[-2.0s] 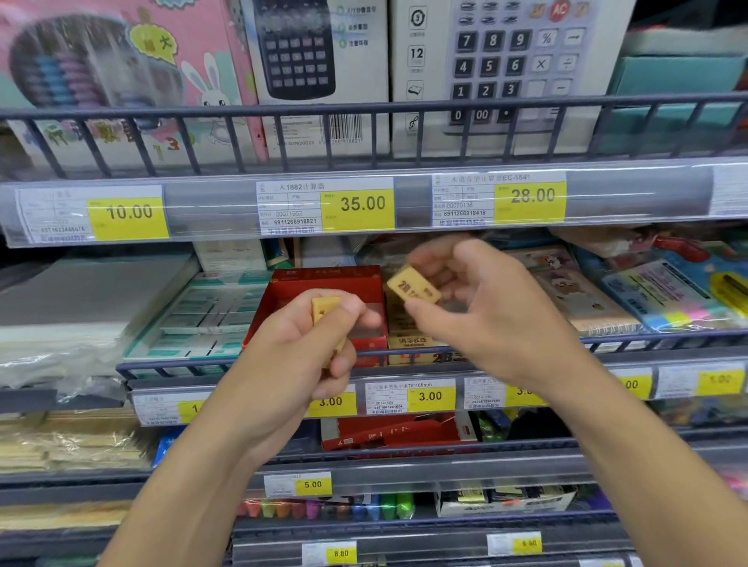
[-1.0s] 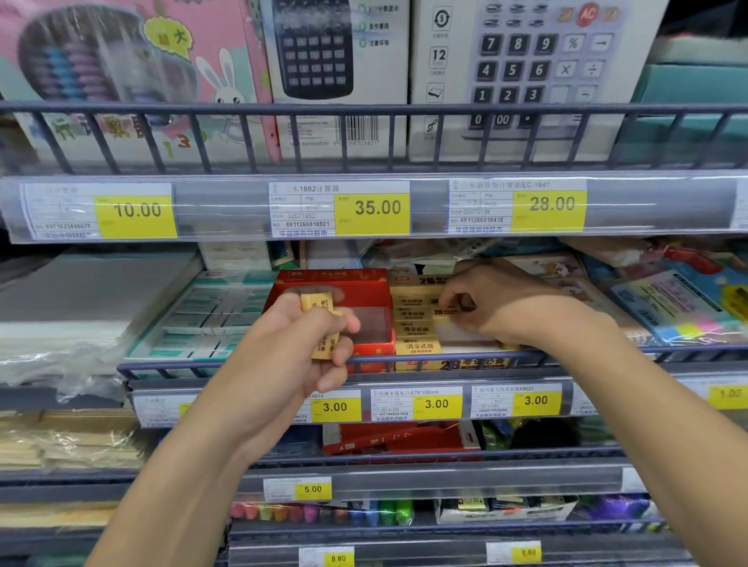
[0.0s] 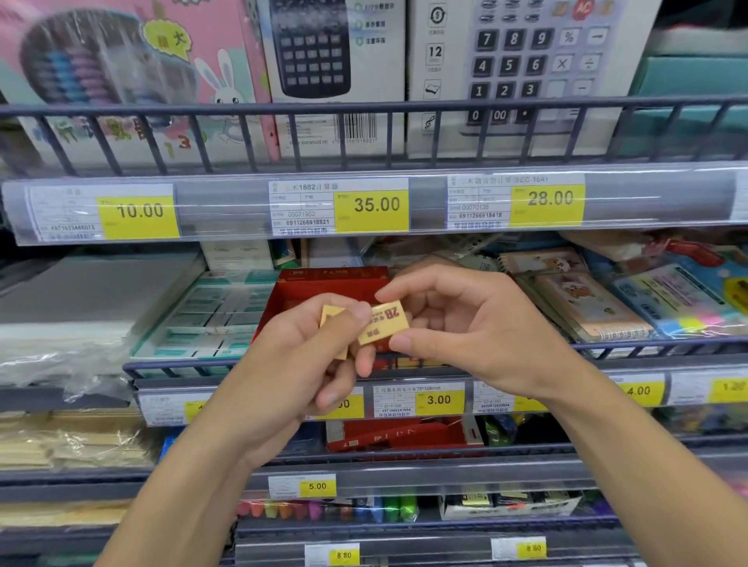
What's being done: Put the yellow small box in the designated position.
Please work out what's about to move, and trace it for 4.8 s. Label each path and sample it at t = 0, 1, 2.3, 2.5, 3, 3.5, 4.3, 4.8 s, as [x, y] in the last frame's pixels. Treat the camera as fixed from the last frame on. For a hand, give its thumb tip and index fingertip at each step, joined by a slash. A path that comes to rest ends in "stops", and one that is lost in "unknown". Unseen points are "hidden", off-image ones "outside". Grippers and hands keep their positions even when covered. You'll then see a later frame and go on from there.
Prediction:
small yellow 2B eraser box: [383, 321] [456, 304] hidden hidden hidden hidden [449, 326] [449, 326]
small yellow 2B eraser box: [333, 323] [331, 319] [372, 324] [386, 325] [386, 320] [427, 311] [454, 338] [455, 343]
left hand: [364, 304]/[374, 329] [352, 306]/[364, 320] [383, 332]/[388, 327] [379, 330]/[397, 319] [377, 322]/[387, 308] [381, 291]/[384, 297] [420, 364]/[413, 349] [399, 341]/[404, 305]
right hand: [395, 338]/[383, 297] [457, 306]/[452, 293] [393, 322]/[373, 298] [402, 306]/[384, 294] [401, 311]/[388, 287] [440, 326]/[422, 296] [454, 343]/[463, 334] [456, 310]/[447, 294]

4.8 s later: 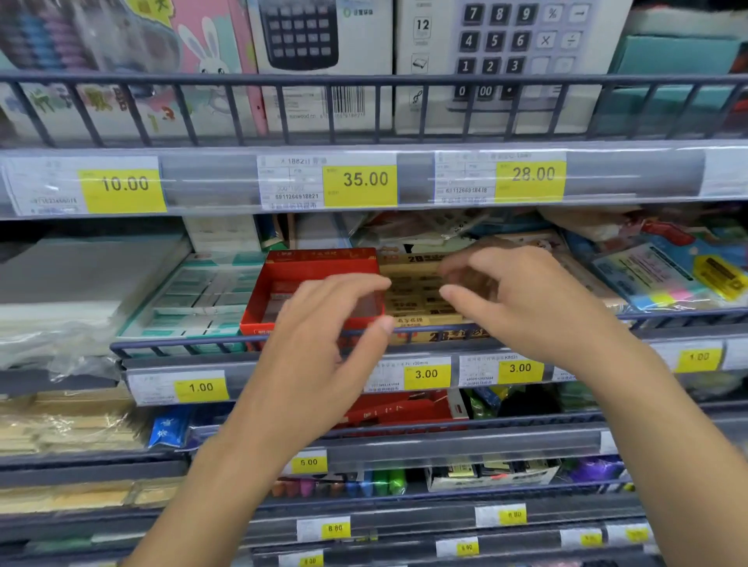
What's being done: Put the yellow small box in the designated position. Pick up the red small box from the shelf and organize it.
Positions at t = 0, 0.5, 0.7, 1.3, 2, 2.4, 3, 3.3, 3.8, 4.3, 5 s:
left hand: [387, 315]/[392, 281] outside/[330, 564] outside outside outside outside outside outside outside outside outside
right hand: [442, 286]/[434, 271] outside outside outside outside outside outside outside outside outside outside

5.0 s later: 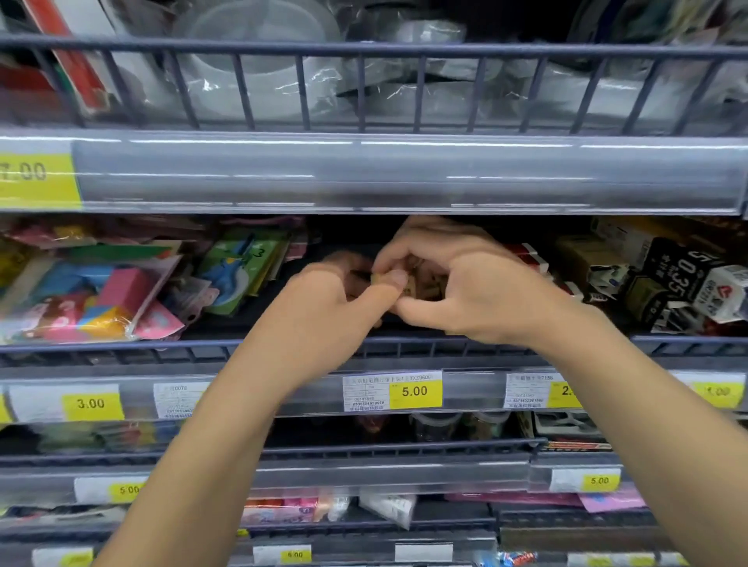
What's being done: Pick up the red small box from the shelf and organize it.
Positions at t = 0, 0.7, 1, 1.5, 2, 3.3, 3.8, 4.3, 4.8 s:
small yellow 2B eraser box: [395, 284] [326, 275] [325, 270] [341, 266] hidden hidden hidden hidden hidden
small yellow 2B eraser box: hidden [389, 271] [362, 279] [353, 278] [331, 269] [331, 276] [323, 268] [327, 271] [339, 269]
small yellow 2B eraser box: hidden hidden hidden hidden [414, 289] [348, 285] [341, 269] [344, 276] [356, 276]
small yellow 2B eraser box: hidden hidden hidden hidden hidden [414, 276] [382, 260] [366, 276] [375, 279]
left hand: [403, 266]/[390, 286] [327, 284]/[337, 259] [361, 284]/[347, 250] [376, 275]/[368, 268] [348, 286]/[363, 263] [361, 297]/[361, 275] [364, 262]/[358, 251] [388, 301]/[373, 256] [387, 303]/[392, 264]
right hand: [393, 298]/[377, 273] [391, 277]/[375, 263] [371, 273]/[354, 277] [369, 270]/[372, 269] [413, 293]/[391, 283] [412, 282]/[399, 261] [382, 269]/[378, 244] [372, 288]/[372, 267] [452, 282]/[440, 268]

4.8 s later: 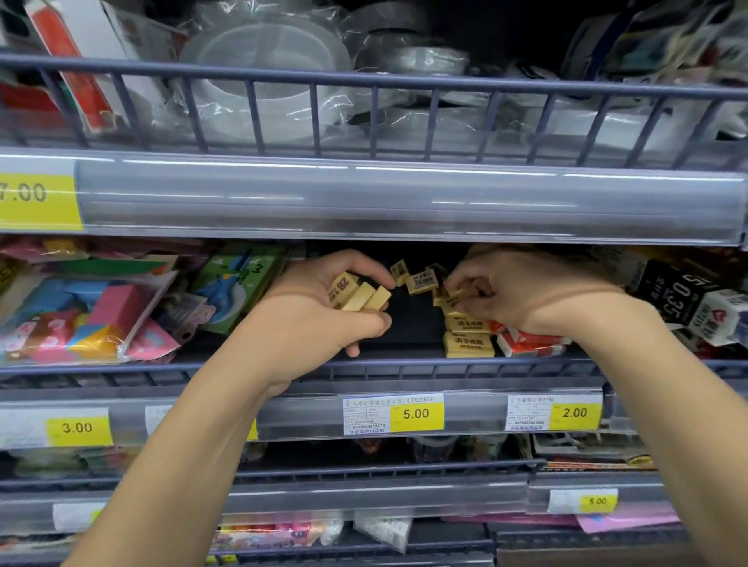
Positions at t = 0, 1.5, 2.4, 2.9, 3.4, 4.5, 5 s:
small yellow 2B eraser box: [341, 290] [331, 278] [317, 286] [306, 330] outside outside hidden
small yellow 2B eraser box: [359, 297] [352, 280] [338, 292] [334, 334] outside outside hidden
small yellow 2B eraser box: [378, 300] [371, 277] [353, 295] [355, 334] outside outside outside
small yellow 2B eraser box: [462, 293] [384, 279] [364, 297] [376, 339] outside outside outside
small yellow 2B eraser box: hidden hidden [421, 284] [461, 329] outside outside outside
left hand: [390, 324]/[395, 285] [392, 288]/[368, 265] [371, 308]/[350, 283] [384, 340]/[364, 305] outside/[357, 555] outside outside
right hand: [452, 301]/[440, 287] [380, 307]/[379, 286] [419, 290]/[409, 279] [470, 317]/[440, 327] outside outside outside

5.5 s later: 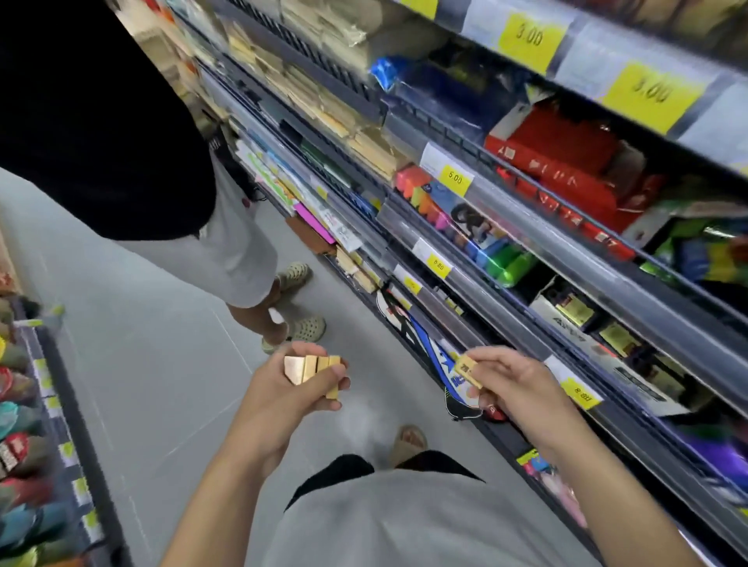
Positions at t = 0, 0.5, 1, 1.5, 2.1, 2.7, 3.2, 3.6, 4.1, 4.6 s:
small yellow 2B eraser box: [293, 368] [329, 51] outside outside outside outside outside outside outside outside
small yellow 2B eraser box: [310, 368] [346, 58] outside outside outside outside outside outside outside outside
small yellow 2B eraser box: [323, 366] [366, 63] outside outside outside outside outside outside outside outside
small yellow 2B eraser box: [334, 372] [379, 77] outside outside outside outside outside outside outside outside
small yellow 2B eraser box: [470, 371] [504, 161] outside outside outside hidden hidden hidden outside outside
left hand: [341, 366]/[322, 352] [389, 73]/[379, 44] outside outside outside outside outside outside outside outside
right hand: [471, 367]/[464, 356] [494, 185]/[498, 156] outside outside outside outside outside outside outside outside

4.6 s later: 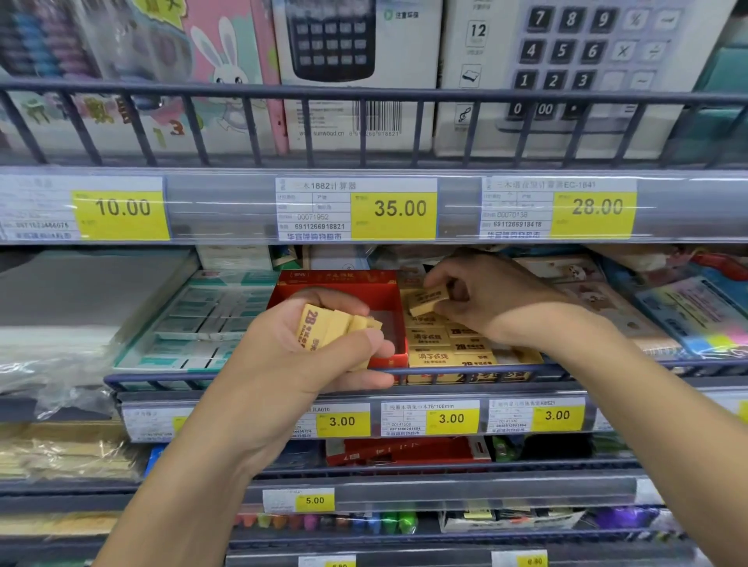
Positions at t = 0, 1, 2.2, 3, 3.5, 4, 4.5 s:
small yellow 2B eraser box: [313, 327] [331, 341] [335, 327] [356, 334] [352, 342] [353, 344] [340, 323]
small yellow 2B eraser box: [337, 327] [363, 334] [365, 320] [391, 327] [405, 338] [419, 330] [507, 311]
small yellow 2B eraser box: [365, 327] [406, 350] [500, 309] hidden hidden hidden hidden
left hand: [389, 342]/[372, 319] [401, 349]/[392, 325] [396, 322]/[388, 319] [413, 316]/[408, 343] [394, 312]/[410, 343] [396, 309]/[413, 346] [366, 327]/[367, 318]
right hand: [429, 304]/[418, 286] [420, 341]/[399, 319] [479, 326]/[477, 311] [449, 316]/[437, 291] [421, 328]/[402, 305] [419, 358]/[405, 297] [512, 330]/[495, 296]

